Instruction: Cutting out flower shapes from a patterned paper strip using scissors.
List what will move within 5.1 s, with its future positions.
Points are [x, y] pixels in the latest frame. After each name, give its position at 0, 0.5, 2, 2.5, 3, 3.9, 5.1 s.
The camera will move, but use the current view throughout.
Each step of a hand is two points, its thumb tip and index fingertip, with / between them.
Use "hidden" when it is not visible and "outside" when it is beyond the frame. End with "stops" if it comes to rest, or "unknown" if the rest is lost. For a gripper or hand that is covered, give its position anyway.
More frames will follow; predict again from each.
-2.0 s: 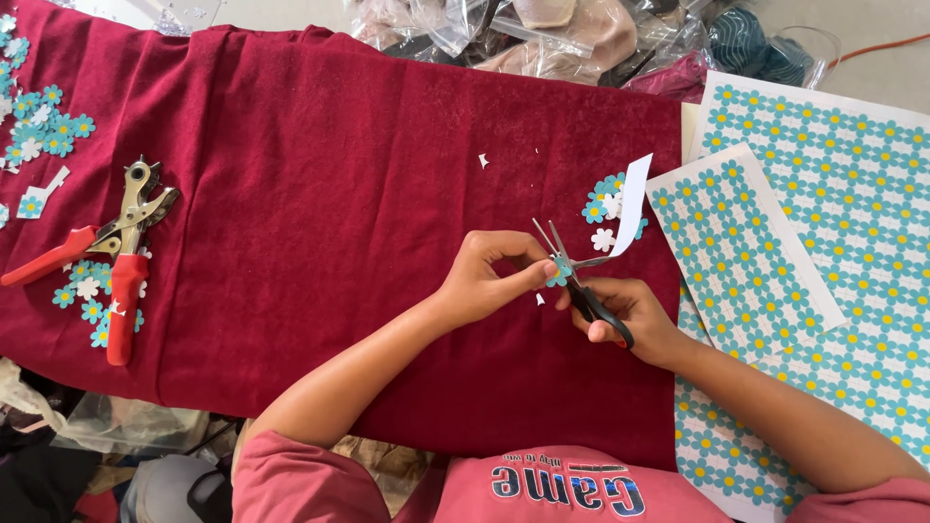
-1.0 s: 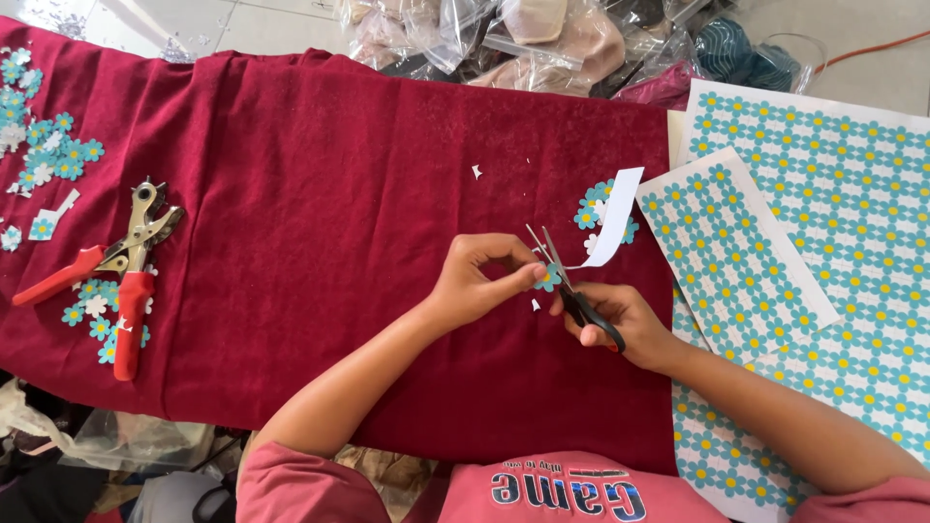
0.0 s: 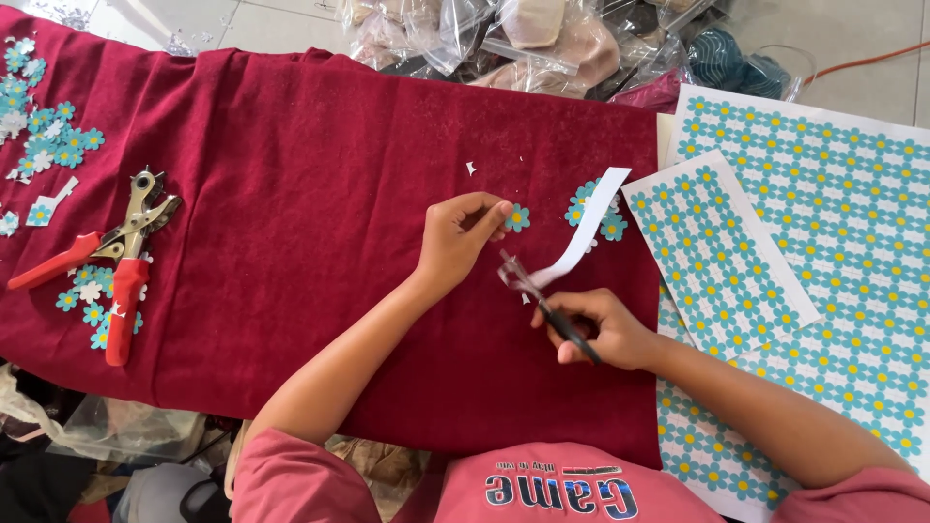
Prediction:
black-handled scissors: [549, 311] [552, 325] [572, 272] [577, 265] stops
flower-patterned paper strip: [589, 231] [591, 223] [466, 190] [482, 214] [506, 212] [520, 245] [519, 249]
blue paper flower cutout: [517, 218] hidden [536, 226] stops
left hand: [507, 204]/[512, 216] [559, 225]/[556, 218] [513, 201]/[496, 197] [546, 229]/[527, 222] [539, 290]/[536, 314] [556, 234]/[548, 271] [555, 236]/[548, 270]
right hand: [551, 364]/[536, 333] [560, 379]/[541, 341] [562, 313]/[546, 286] [571, 299]/[550, 280] [565, 299]/[552, 280] [577, 301]/[554, 275] [575, 307]/[555, 279]

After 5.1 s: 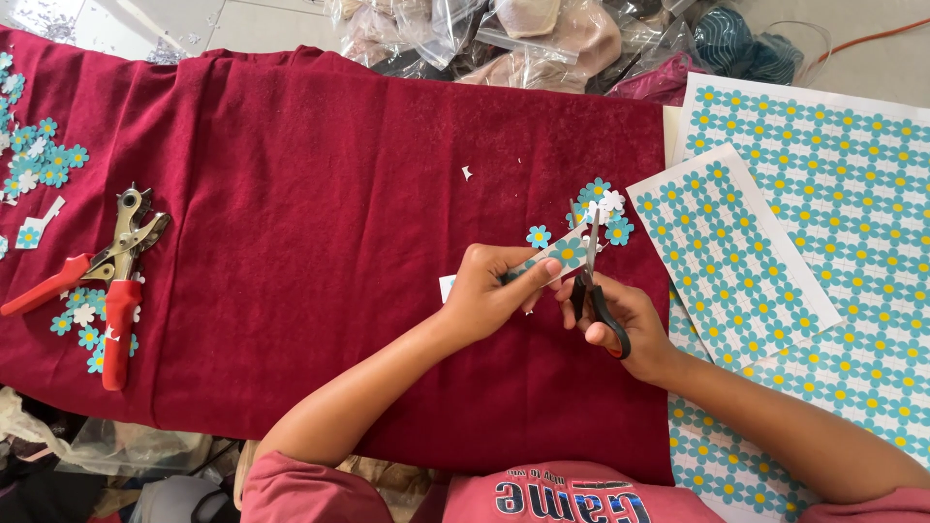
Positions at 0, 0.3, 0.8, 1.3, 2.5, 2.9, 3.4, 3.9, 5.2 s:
black-handled scissors: [589, 283] [590, 283] [587, 285] [585, 284] [580, 299] [577, 300] [570, 310] [579, 320] [587, 291]
flower-patterned paper strip: [519, 270] [518, 268] [511, 269] [504, 266] [496, 271] [492, 271] [486, 276] [493, 267] [530, 292]
left hand: [557, 257]/[551, 292] [554, 256]/[551, 291] [549, 259]/[541, 296] [545, 263]/[530, 299] [536, 277]/[521, 305] [532, 278]/[516, 306] [521, 296]/[500, 315] [520, 286]/[504, 276] [565, 270]/[562, 299]
right hand: [580, 330]/[558, 296] [578, 330]/[559, 300] [576, 335]/[562, 310] [577, 336]/[563, 313] [592, 358]/[558, 323] [586, 358]/[560, 327] [590, 373]/[571, 349] [586, 358]/[569, 335] [589, 338]/[558, 310]

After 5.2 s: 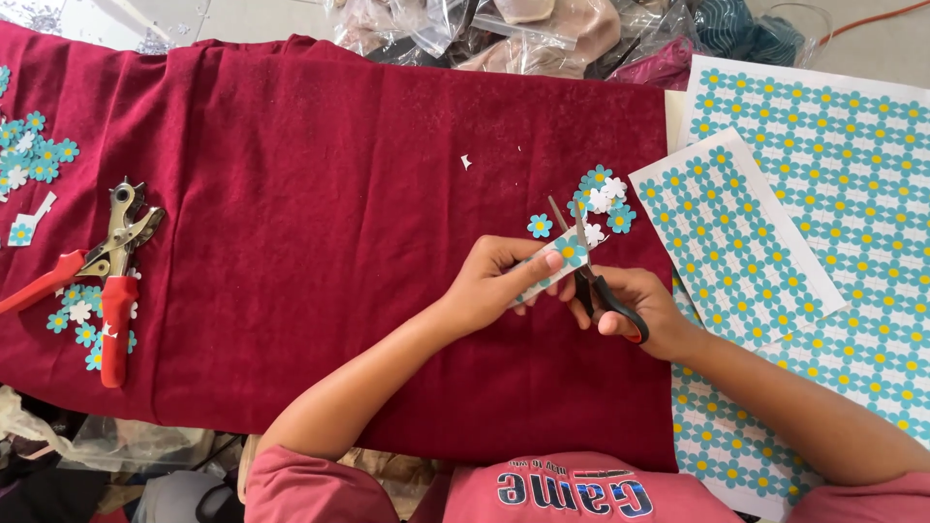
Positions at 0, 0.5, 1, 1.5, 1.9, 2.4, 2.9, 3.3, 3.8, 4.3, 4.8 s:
black-handled scissors: [590, 278] [590, 287] [590, 288] [604, 294] [601, 293] [590, 275] [578, 273] [582, 268] [574, 280] [581, 270] [583, 277]
flower-patterned paper strip: [533, 279] [538, 323] [538, 325] [537, 322] [535, 322] [542, 249] [484, 239] [492, 239] [468, 221] [503, 184] [496, 170]
left hand: [568, 256]/[565, 286] [578, 279]/[544, 326] [579, 285]/[535, 328] [579, 286]/[581, 299] [573, 287]/[575, 297] [543, 247]/[538, 241] [525, 225]/[527, 229] [530, 224]/[534, 228] [531, 249]/[488, 212] [545, 234]/[545, 251] [546, 242]/[540, 260]
right hand: [593, 325]/[561, 298] [583, 337]/[567, 318] [576, 333]/[565, 321] [601, 358]/[571, 316] [601, 354]/[573, 319] [586, 329]/[569, 300] [579, 324]/[562, 298] [581, 321]/[561, 297] [574, 332]/[563, 314] [574, 322]/[562, 294] [589, 334]/[561, 302]

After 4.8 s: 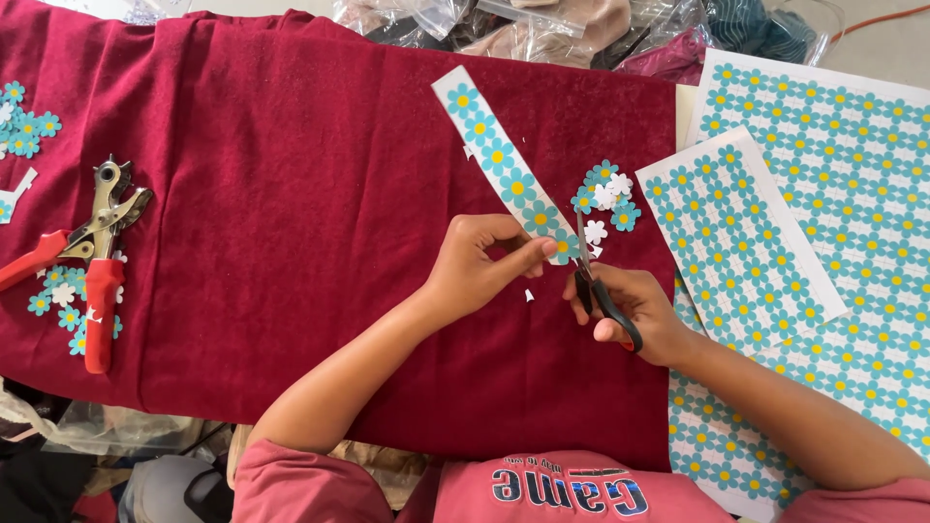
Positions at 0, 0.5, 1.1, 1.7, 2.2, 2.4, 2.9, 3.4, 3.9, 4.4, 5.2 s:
black-handled scissors: [587, 278] [585, 281] [579, 284] [575, 295] [579, 277] [580, 277] [583, 283] [584, 280] [583, 277] [581, 274] [591, 260]
flower-patterned paper strip: [503, 164] [538, 161] [559, 158] [512, 90] [571, 173] [584, 197] [599, 200] [591, 197] [598, 184] [592, 174] [608, 165]
left hand: [552, 241]/[545, 259] [551, 237]/[542, 253] [545, 230]/[544, 247] [481, 173]/[488, 201] [541, 218]/[534, 238] [551, 236]/[546, 251] [554, 243]/[546, 252] [553, 236]/[552, 246] [552, 237]/[551, 247] [567, 263]/[553, 260] [570, 260]/[563, 258]
right hand: [592, 336]/[564, 301] [589, 338]/[568, 310] [579, 334]/[568, 313] [576, 350]/[557, 311] [587, 333]/[555, 286] [588, 339]/[554, 291] [591, 342]/[561, 298] [584, 339]/[565, 297] [580, 334]/[565, 299] [578, 330]/[564, 293] [577, 305]/[571, 272]

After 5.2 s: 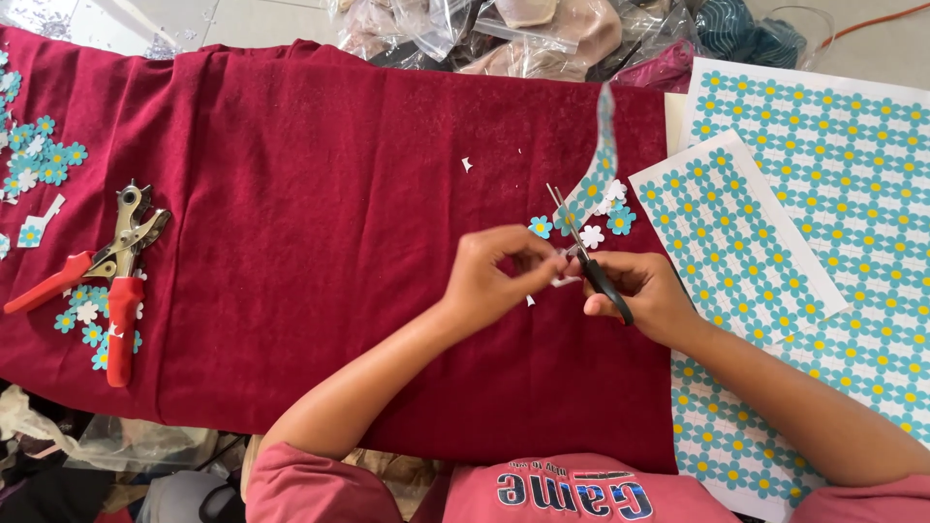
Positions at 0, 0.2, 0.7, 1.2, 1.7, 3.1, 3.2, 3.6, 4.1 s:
flower-patterned paper strip: [599, 171] [601, 172] [587, 177] [552, 181] [506, 213] [505, 189] [505, 186] stops
white paper scrap: [565, 273] [507, 214] [440, 175] stops
left hand: [564, 262]/[558, 260] [499, 204]/[496, 201] [546, 235]/[543, 214] [557, 261]/[554, 258] [563, 264]/[561, 264] [559, 252]/[555, 259] [561, 251]/[556, 256] [553, 254]/[550, 258] [549, 252]/[546, 260]
right hand: [575, 306]/[568, 275] [581, 294]/[574, 267] [568, 311]/[563, 278] [572, 308]/[569, 299] [571, 313]/[572, 303] [574, 322]/[565, 304] [573, 319]/[567, 304] [573, 325]/[569, 309] [569, 324]/[568, 313]

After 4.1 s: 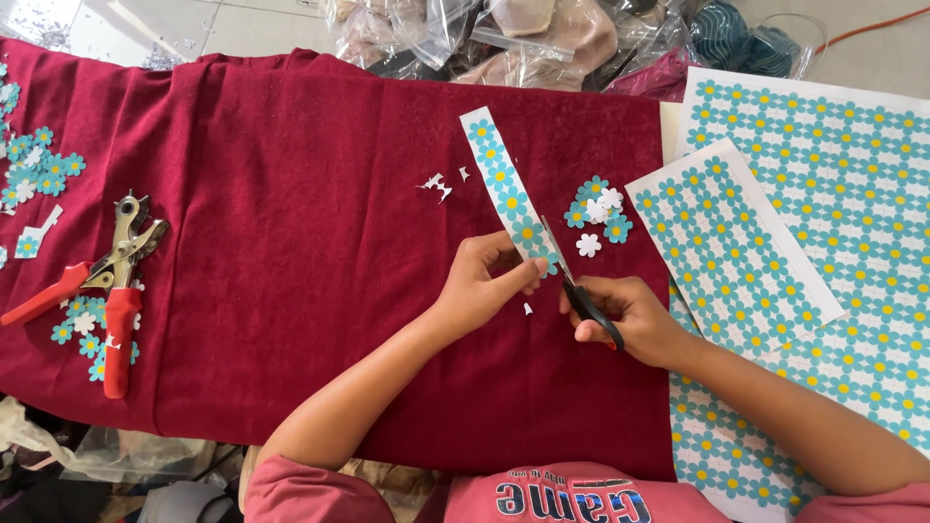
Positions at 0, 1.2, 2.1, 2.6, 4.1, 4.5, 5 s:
flower-patterned paper strip: [506, 190] [553, 157] [590, 176] [602, 202] [527, 196] [502, 218] [499, 208]
left hand: [546, 262]/[543, 269] [543, 250]/[533, 212] [545, 246]/[537, 228] [533, 244]/[512, 234] [547, 269]/[536, 275] [553, 267]/[548, 271] [549, 267]/[544, 270]
right hand: [566, 333]/[565, 322] [570, 322]/[569, 312] [574, 333]/[570, 318] [576, 340]/[570, 323] [583, 345]/[553, 324] [565, 332]/[570, 333] [563, 332]/[562, 321]

